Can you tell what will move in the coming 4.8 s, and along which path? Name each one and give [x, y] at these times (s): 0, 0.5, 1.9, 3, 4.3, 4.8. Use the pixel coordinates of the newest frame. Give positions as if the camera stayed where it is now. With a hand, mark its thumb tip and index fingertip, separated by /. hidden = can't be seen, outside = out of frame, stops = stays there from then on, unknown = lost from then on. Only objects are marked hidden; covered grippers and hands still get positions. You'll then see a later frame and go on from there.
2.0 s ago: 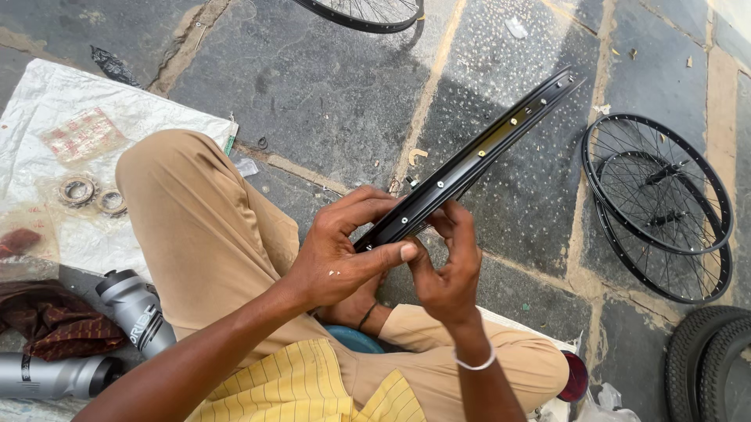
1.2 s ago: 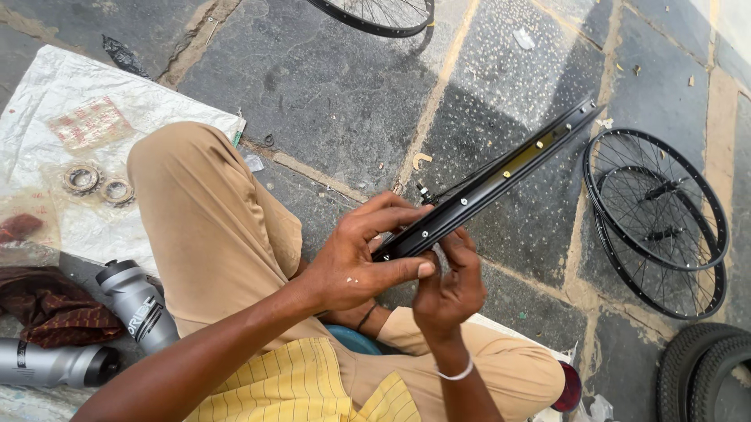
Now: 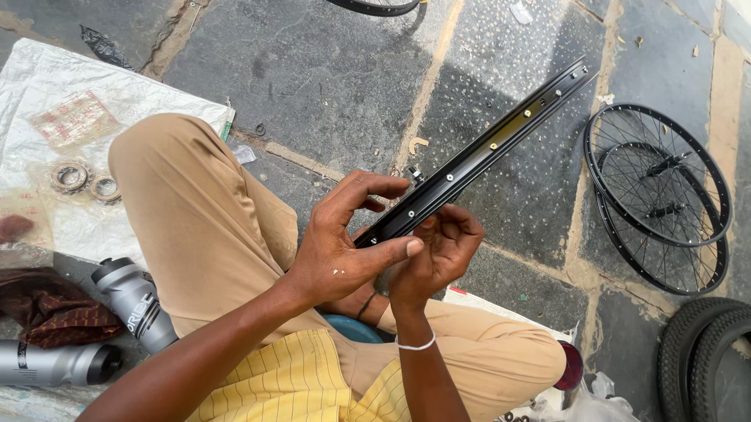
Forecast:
black spoked bicycle wheel: [469, 158] [484, 181] [482, 178] [497, 155] [459, 173] [454, 179]
left hand: [417, 249]/[406, 187] [429, 268]/[430, 224] [423, 268]/[421, 227] [456, 227]/[448, 181] [387, 271]/[385, 226] [385, 275]/[385, 230]
right hand: [426, 230]/[443, 209] [421, 244]/[409, 197] [426, 244]/[413, 218] [446, 241]/[454, 229] [370, 253]/[387, 248] [372, 252]/[395, 245]

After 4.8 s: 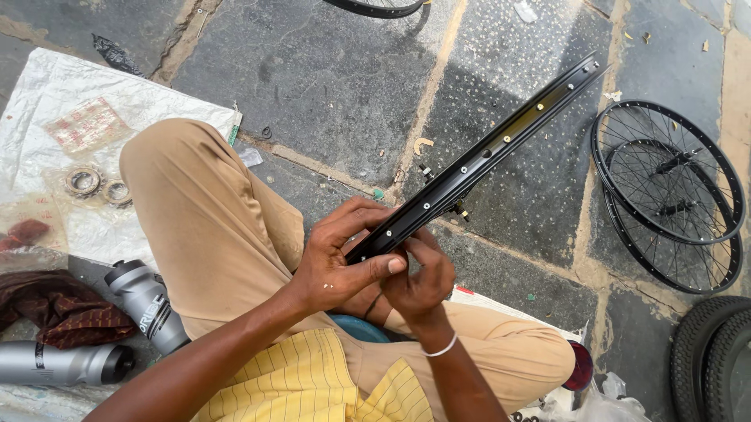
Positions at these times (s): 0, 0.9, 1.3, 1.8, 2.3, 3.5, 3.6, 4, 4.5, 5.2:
black spoked bicycle wheel: [469, 166] [476, 160] [471, 165] [471, 159] [480, 162] [477, 165] [481, 168] [488, 177] [484, 164] [475, 164]
left hand: [399, 266]/[398, 220] [401, 256]/[389, 221] [400, 260]/[400, 208] [399, 246]/[376, 203] [408, 260]/[402, 210] [404, 261]/[384, 223] [408, 265]/[393, 222] [416, 260]/[406, 218] [412, 256]/[412, 202] [408, 256]/[395, 215]
right hand: [386, 242]/[408, 235] [398, 227]/[409, 202] [386, 242]/[399, 229] [381, 223]/[407, 216] [415, 241]/[409, 208] [396, 226]/[391, 193] [396, 222]/[408, 198] [416, 247]/[420, 227] [434, 226]/[450, 206] [407, 218]/[424, 215]

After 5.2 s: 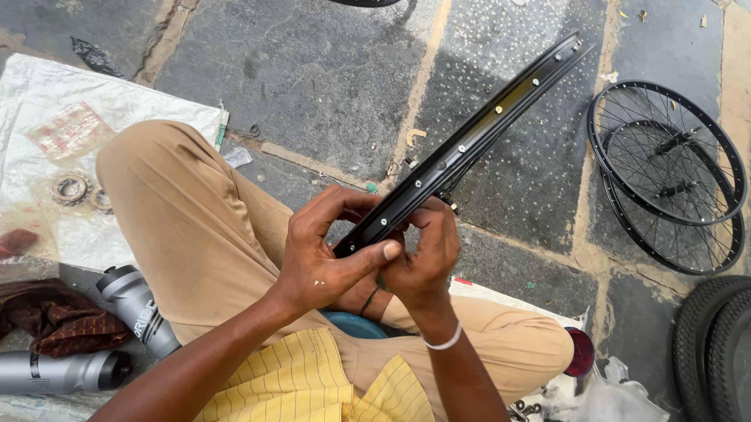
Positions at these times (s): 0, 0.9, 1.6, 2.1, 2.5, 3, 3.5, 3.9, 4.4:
black spoked bicycle wheel: [454, 156] [446, 160] [459, 156] [459, 155] [455, 171] [460, 159] [448, 158] [458, 149] [446, 155]
left hand: [392, 251]/[377, 211] [394, 251]/[375, 171] [393, 254]/[382, 210] [395, 255]/[390, 206] [397, 265]/[406, 206] [403, 258]/[368, 153] [387, 255]/[364, 168] [413, 232]/[405, 170] [386, 250]/[373, 201]
right hand: [391, 213]/[408, 210] [391, 239]/[393, 190] [419, 237]/[391, 196] [384, 214]/[401, 194] [385, 250]/[403, 236] [394, 238]/[382, 220] [381, 233]/[400, 207] [403, 227]/[405, 209] [387, 222]/[393, 201]

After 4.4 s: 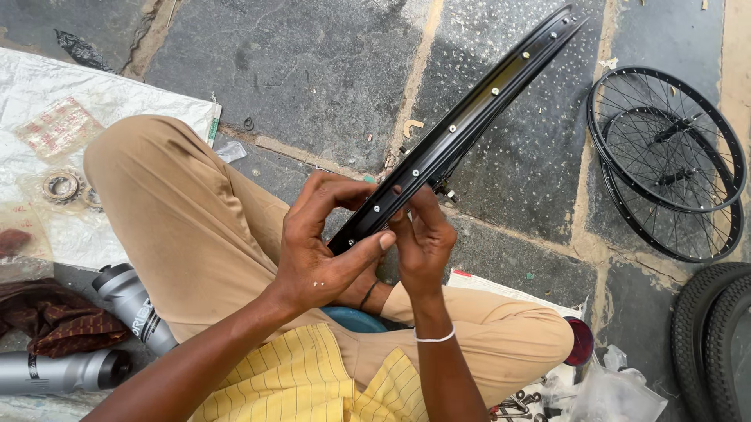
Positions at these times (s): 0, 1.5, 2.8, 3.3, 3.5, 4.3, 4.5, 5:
black spoked bicycle wheel: [448, 141] [450, 139] [477, 153] [508, 168] [486, 183] [462, 200] [454, 193] [462, 188]
round metal spoke wrench: hidden hidden [454, 221] [554, 236] [539, 220] [495, 174] [509, 168] hidden
left hand: [387, 239]/[373, 189] [390, 237]/[374, 195] [409, 251]/[410, 194] [460, 271]/[449, 216] [452, 301]/[441, 250] [454, 197]/[409, 185] [442, 141]/[432, 173] [440, 146]/[427, 172]
right hand: [388, 212]/[394, 190] [385, 229]/[382, 182] [446, 233]/[453, 226] [560, 243]/[550, 237] [542, 183]/[525, 187] [512, 168]/[498, 169] [525, 166]/[510, 162] [538, 170]/[528, 160]

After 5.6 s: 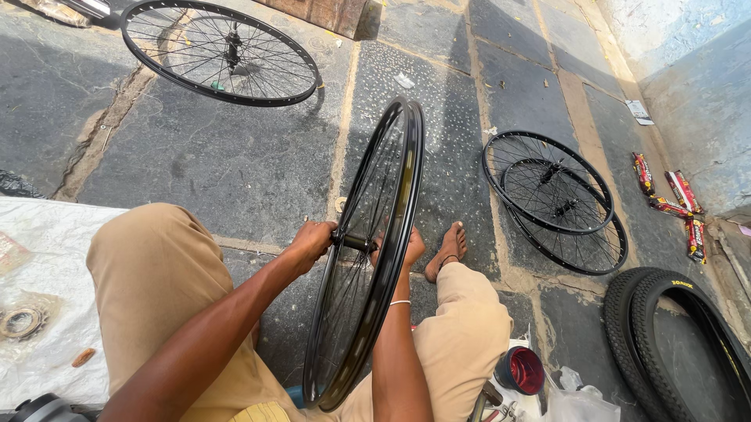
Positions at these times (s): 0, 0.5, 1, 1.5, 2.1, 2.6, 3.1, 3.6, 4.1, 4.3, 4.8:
black spoked bicycle wheel: [364, 246] [361, 246] [362, 248] [357, 249] [308, 251] [134, 159] [118, 121] hidden hidden hidden hidden
black spoked bicycle wheel: [548, 181] [548, 181] [548, 181] [548, 181] [548, 181] [548, 181] [548, 181] [548, 181] [548, 181] [548, 181] [487, 182]
round metal spoke wrench: hidden hidden hidden hidden [401, 256] [451, 282] [434, 312] [367, 291] [413, 260] [432, 247] [473, 217]
left hand: [337, 219]/[340, 240] [334, 221]/[336, 239] [333, 224]/[333, 243] [331, 213]/[328, 246] [271, 168]/[269, 166] outside [173, 180]/[165, 180] [285, 236]/[285, 213] [408, 247]/[438, 252] [407, 246]/[439, 255] [412, 253]/[442, 260]
right hand: [408, 222]/[398, 215] [403, 222]/[395, 214] [404, 224]/[396, 217] [406, 226]/[395, 223] [415, 248]/[404, 251] [466, 278]/[448, 279] [450, 307]/[433, 308] [371, 292]/[367, 302] [413, 259]/[409, 262] [475, 240]/[473, 245] [507, 245]/[506, 252]

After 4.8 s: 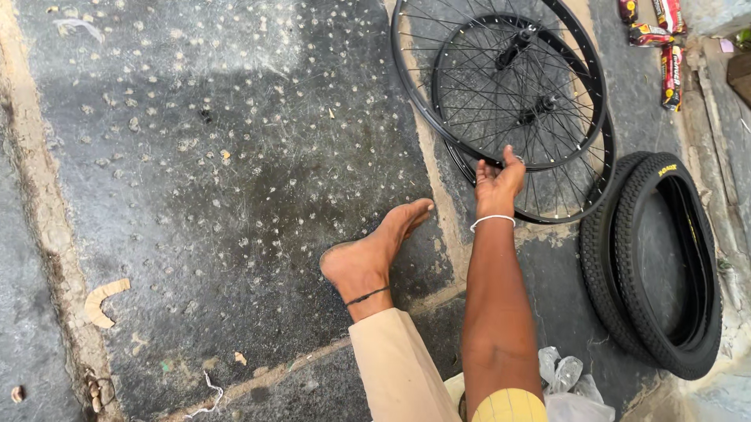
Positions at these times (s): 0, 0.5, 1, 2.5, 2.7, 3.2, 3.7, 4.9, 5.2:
black spoked bicycle wheel: [502, 64] [700, 26] hidden outside outside outside outside [183, 410] [178, 413]
round metal spoke wrench: [477, 169] [547, 84] hidden hidden outside outside hidden hidden hidden
right hand: [511, 145]/[508, 152] [514, 79]/[537, 91] unknown

